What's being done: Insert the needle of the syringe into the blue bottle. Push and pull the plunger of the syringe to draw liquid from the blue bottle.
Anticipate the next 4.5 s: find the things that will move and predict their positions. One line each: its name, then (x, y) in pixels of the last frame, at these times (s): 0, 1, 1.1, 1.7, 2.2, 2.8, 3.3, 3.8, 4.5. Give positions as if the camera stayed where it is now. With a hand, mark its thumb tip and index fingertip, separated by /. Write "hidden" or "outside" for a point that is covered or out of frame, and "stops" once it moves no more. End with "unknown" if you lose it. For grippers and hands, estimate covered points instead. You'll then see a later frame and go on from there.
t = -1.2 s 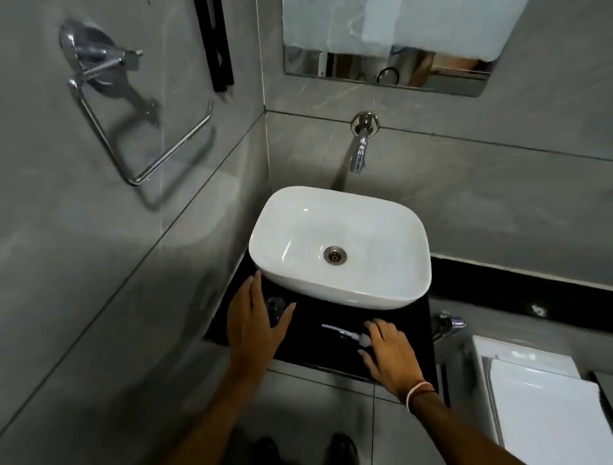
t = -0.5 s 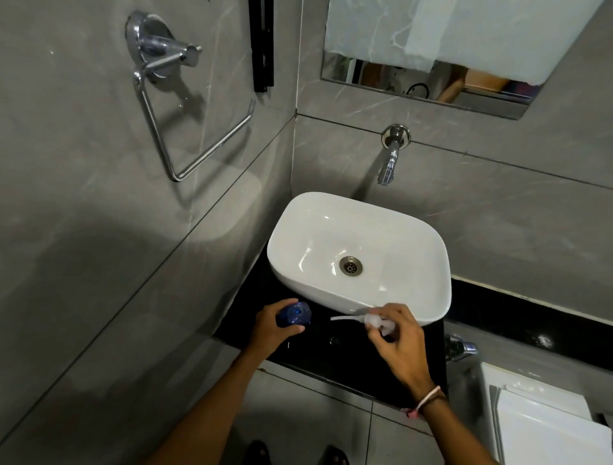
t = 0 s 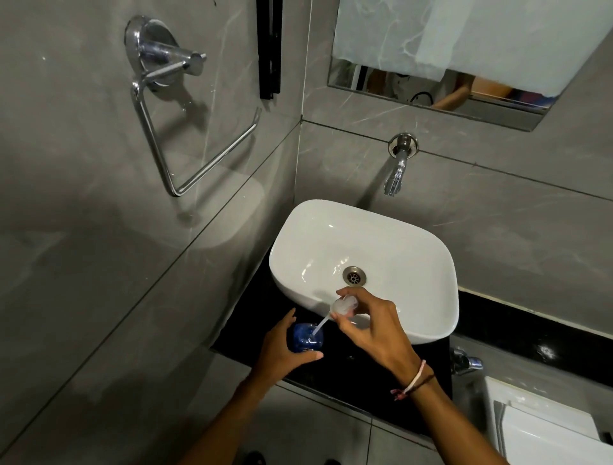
small blue bottle: (306, 337) (306, 341) (307, 342) (306, 343) (306, 340) (309, 345) stops
white pump cap with tube: (342, 307) (314, 326) (315, 328) (312, 325) (313, 324) (315, 332) stops
left hand: (322, 358)/(295, 315) (326, 346)/(294, 315) (325, 344)/(297, 315) (321, 350)/(298, 317) (321, 347)/(300, 314) (320, 355)/(302, 323) (324, 359)/(304, 326) stops
right hand: (337, 312)/(339, 296) (316, 335)/(311, 314) (312, 333)/(310, 324) (303, 340)/(312, 321) (311, 339)/(312, 322) (301, 347)/(307, 320) (312, 346)/(316, 330) (310, 346)/(313, 323) (312, 340)/(312, 329)

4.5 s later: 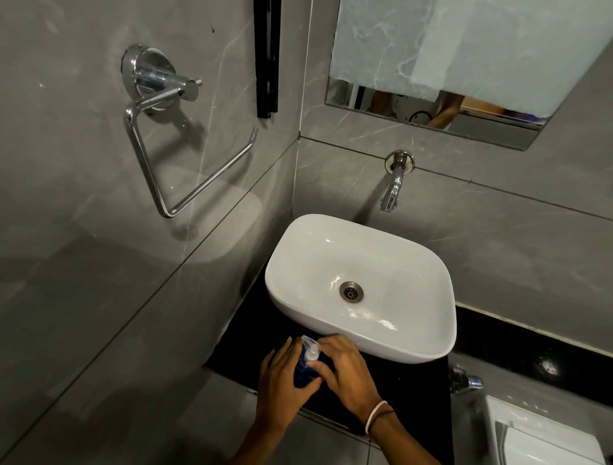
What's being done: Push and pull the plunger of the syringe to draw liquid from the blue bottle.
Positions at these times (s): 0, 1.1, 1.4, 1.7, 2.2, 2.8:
right hand: (307, 359)/(308, 347) (305, 352)/(305, 340) (303, 366)/(300, 346) (305, 363)/(312, 359) (304, 366)/(309, 342) (327, 359)/(324, 347)

